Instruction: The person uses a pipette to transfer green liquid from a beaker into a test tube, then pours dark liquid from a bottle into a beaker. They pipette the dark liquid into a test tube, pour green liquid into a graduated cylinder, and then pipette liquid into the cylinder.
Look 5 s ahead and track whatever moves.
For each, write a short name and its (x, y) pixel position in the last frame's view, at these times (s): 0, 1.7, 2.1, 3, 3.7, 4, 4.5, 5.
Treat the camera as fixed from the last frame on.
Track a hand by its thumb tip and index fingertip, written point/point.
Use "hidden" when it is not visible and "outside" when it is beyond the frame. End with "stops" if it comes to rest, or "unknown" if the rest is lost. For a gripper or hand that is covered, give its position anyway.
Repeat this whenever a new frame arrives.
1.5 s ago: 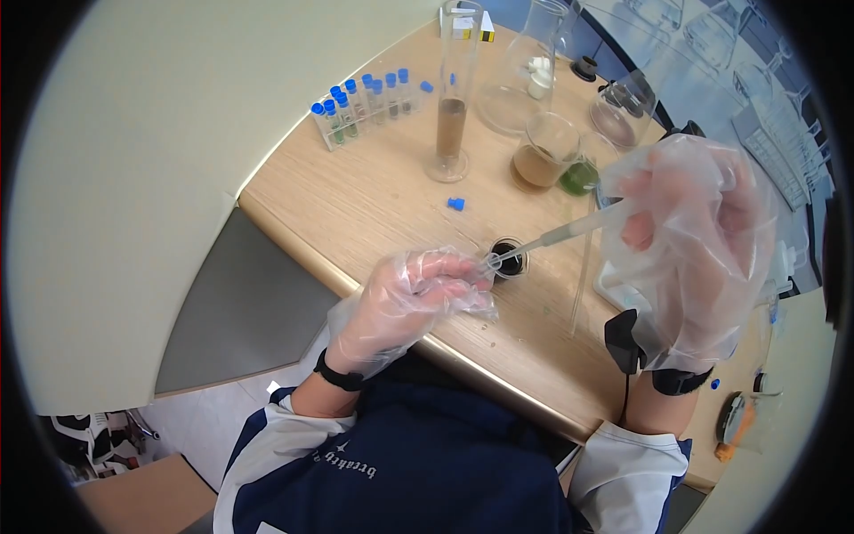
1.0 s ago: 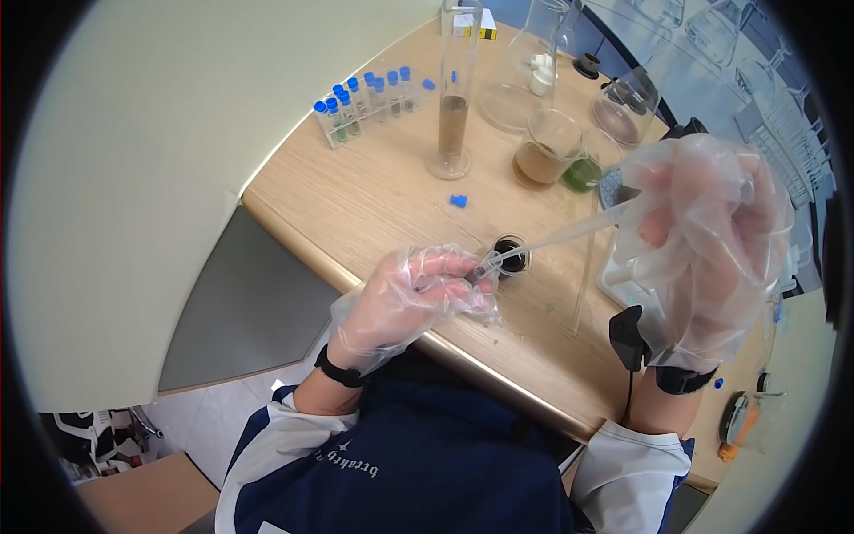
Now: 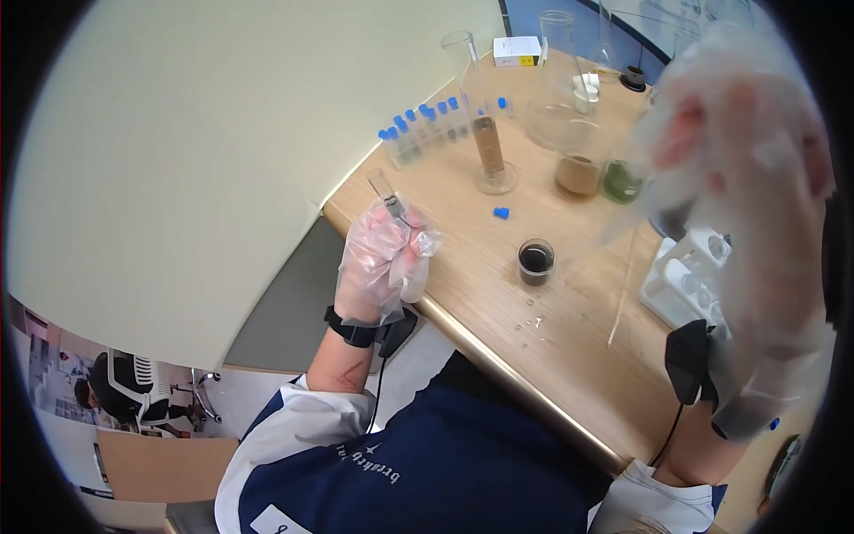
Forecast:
small clear test tube: (390, 199) (429, 200) (424, 180) hidden (419, 120) (417, 120) (415, 123) (408, 124)
left hand: (422, 244)/(411, 224) (413, 210)/(426, 188) (406, 166)/(410, 158) (431, 136)/(442, 129) (425, 124)/(428, 126) (420, 124)/(414, 127) (421, 130)/(423, 132) (423, 136)/(427, 129)
right hand: (722, 81)/(700, 58) (466, 201)/(471, 192) unknown

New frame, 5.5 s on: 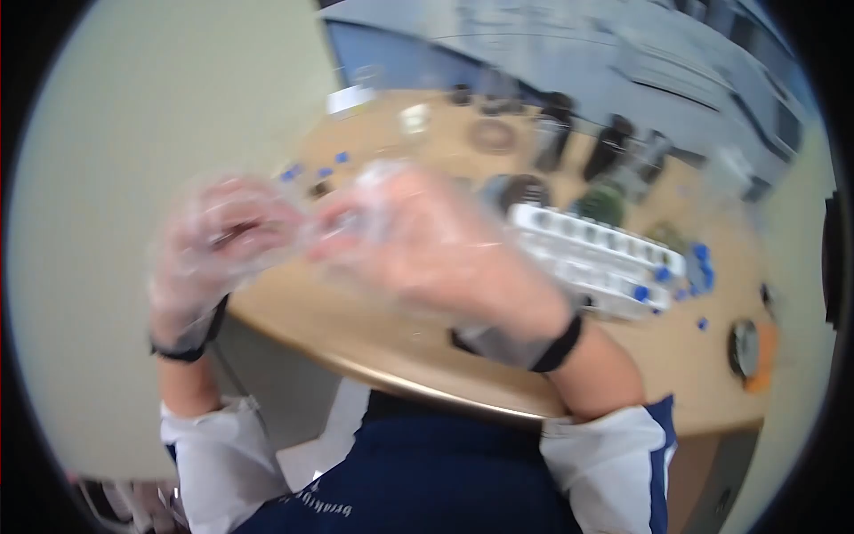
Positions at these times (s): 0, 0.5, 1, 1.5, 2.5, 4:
left hand: (278, 232)/(284, 213) (423, 203)/(415, 172) (468, 218)/(468, 174) (371, 175)/(378, 164) (372, 225)/(396, 202) (356, 248)/(358, 247)
right hand: (340, 250)/(337, 232) (488, 239)/(490, 233) (754, 302)/(754, 291) (810, 329)/(811, 330) (536, 229)/(527, 213) (580, 20)/(596, 30)

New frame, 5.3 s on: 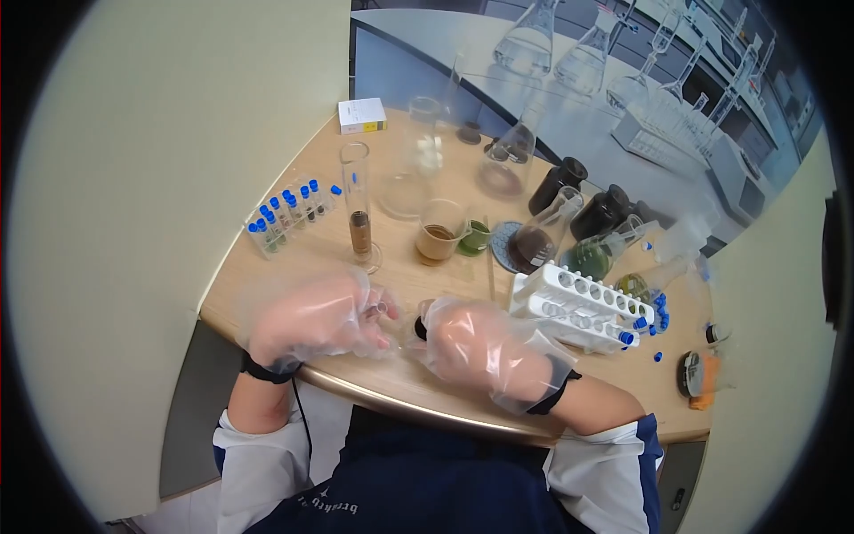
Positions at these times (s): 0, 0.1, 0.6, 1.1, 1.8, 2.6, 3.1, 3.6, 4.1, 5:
clear plastic pipette: hidden hidden hidden (624, 368) (627, 357) (634, 351) (622, 349) (674, 336) (698, 326) (733, 383)
small clear test tube: hidden hidden (449, 337) (521, 357) (543, 357) (567, 356) (568, 357) (551, 339) (550, 339) (542, 337)
small glass beaker: (424, 326) (431, 321) (490, 343) (561, 356) (593, 321) (609, 335) (633, 329) (726, 320) (748, 302) (755, 377)
left hand: (385, 347)/(388, 321) (397, 354)/(402, 319) (474, 382)/(478, 340) (553, 395)/(559, 355) (593, 351)/(580, 317) (604, 365)/(600, 318) (589, 371)/(605, 322) (581, 353)/(587, 307) (578, 350)/(584, 311) (570, 351)/(570, 318)
right hand: (428, 347)/(440, 335) (430, 345)/(446, 328) (487, 376)/(512, 333) (576, 393)/(595, 332) (585, 345)/(612, 311) (595, 354)/(600, 304) (630, 345)/(626, 299) (754, 340)/(725, 287) (770, 314)/(744, 263) (761, 374)/(759, 366)

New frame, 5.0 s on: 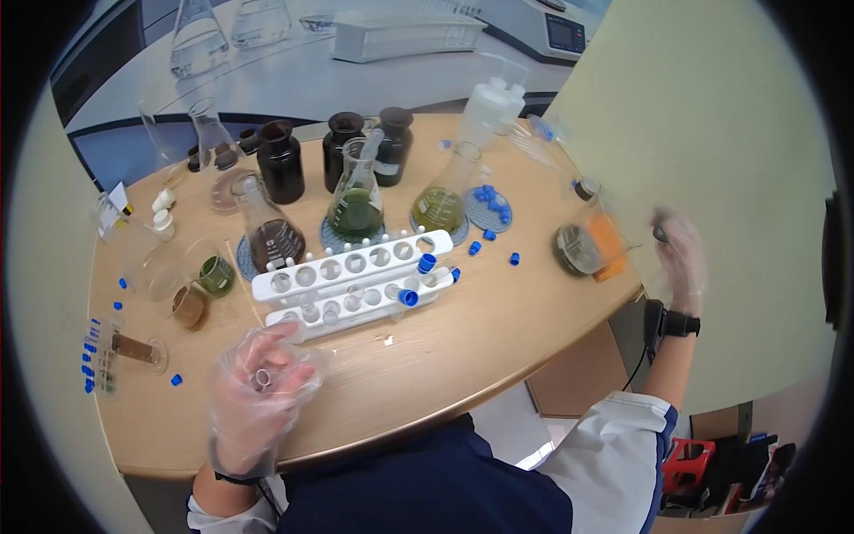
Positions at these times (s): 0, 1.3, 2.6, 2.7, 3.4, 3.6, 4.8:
clear plastic pipette: (632, 247) hidden (365, 329) (398, 351) hidden hidden hidden
small glass beaker: (662, 228) (539, 264) (220, 377) (226, 372) stops
dark brown bottle with blue-edged label: (391, 147) (391, 147) (391, 147) (391, 147) (391, 147) (387, 144) (118, 259)
left hand: (313, 370)/(293, 334) (305, 379)/(289, 341) (206, 405)/(202, 405) (213, 395)/(208, 396) (197, 392)/(192, 382) (178, 380)/(167, 378) (121, 407)/(151, 338)
right hand: (669, 223)/(662, 212) (589, 274)/(536, 226) (294, 373)/(265, 307) (336, 381)/(313, 342) (400, 118)/(392, 90) (383, 132)/(394, 116) (30, 298)/(57, 180)

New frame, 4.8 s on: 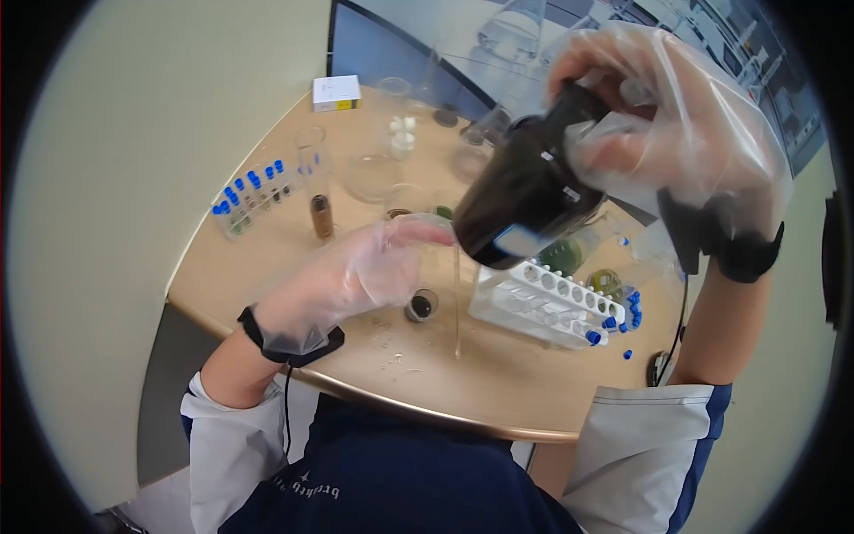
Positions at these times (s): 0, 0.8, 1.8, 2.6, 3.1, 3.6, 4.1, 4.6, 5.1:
dark brown bottle with blue-edged label: (531, 184) (338, 267) (329, 308) (337, 313) (354, 317) (359, 317) (364, 317) (358, 317) (343, 308)
left hand: (405, 282)/(444, 244) (254, 257)/(339, 275) (268, 302)/(313, 301) (297, 298)/(333, 301) (332, 306)/(345, 314) (339, 298)/(351, 316) (337, 300)/(350, 318) (325, 298)/(338, 312) (293, 280)/(328, 298)
right hand: (580, 161)/(578, 98) (383, 283)/(384, 210) (465, 329)/(446, 272) (402, 291)/(385, 258) (423, 304)/(413, 276) (426, 309)/(419, 281) (432, 309)/(425, 279) (433, 305)/(429, 274) (429, 276)/(415, 245)

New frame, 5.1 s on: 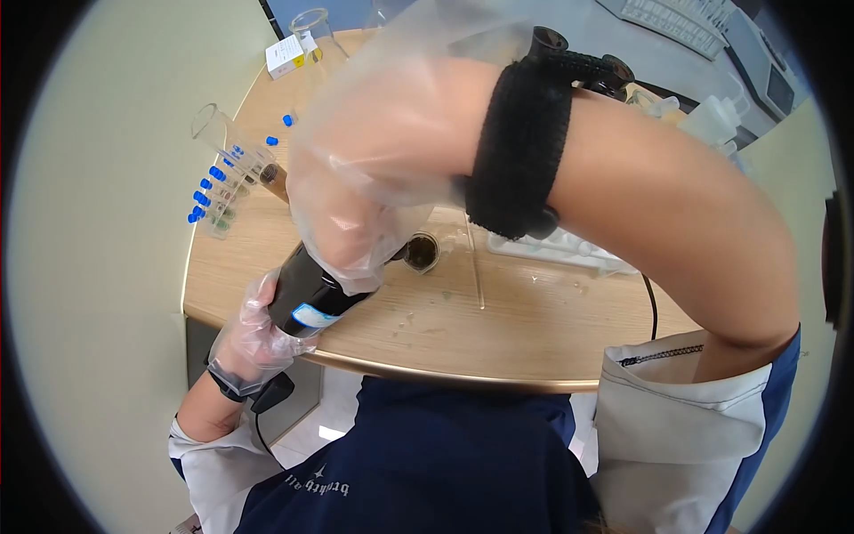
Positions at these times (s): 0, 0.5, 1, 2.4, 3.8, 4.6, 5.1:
clear plastic pipette: hidden hidden hidden hidden hidden (440, 264) (730, 206)
small glass beaker: (422, 252) (422, 252) (422, 252) (422, 252) (432, 263) (427, 281) (486, 258)
dark brown bottle with blue-edged label: (323, 284) (311, 331) hidden (648, 96) (648, 96) (648, 96) hidden
left hand: (257, 270)/(316, 272) (246, 295)/(305, 285) (343, 307)/(360, 273) (421, 289)/(418, 235) (418, 284)/(420, 255) (413, 315)/(430, 262) (454, 395)/(525, 296)
right hand: (387, 228)/(363, 190) (556, 384)/(410, 42) unknown

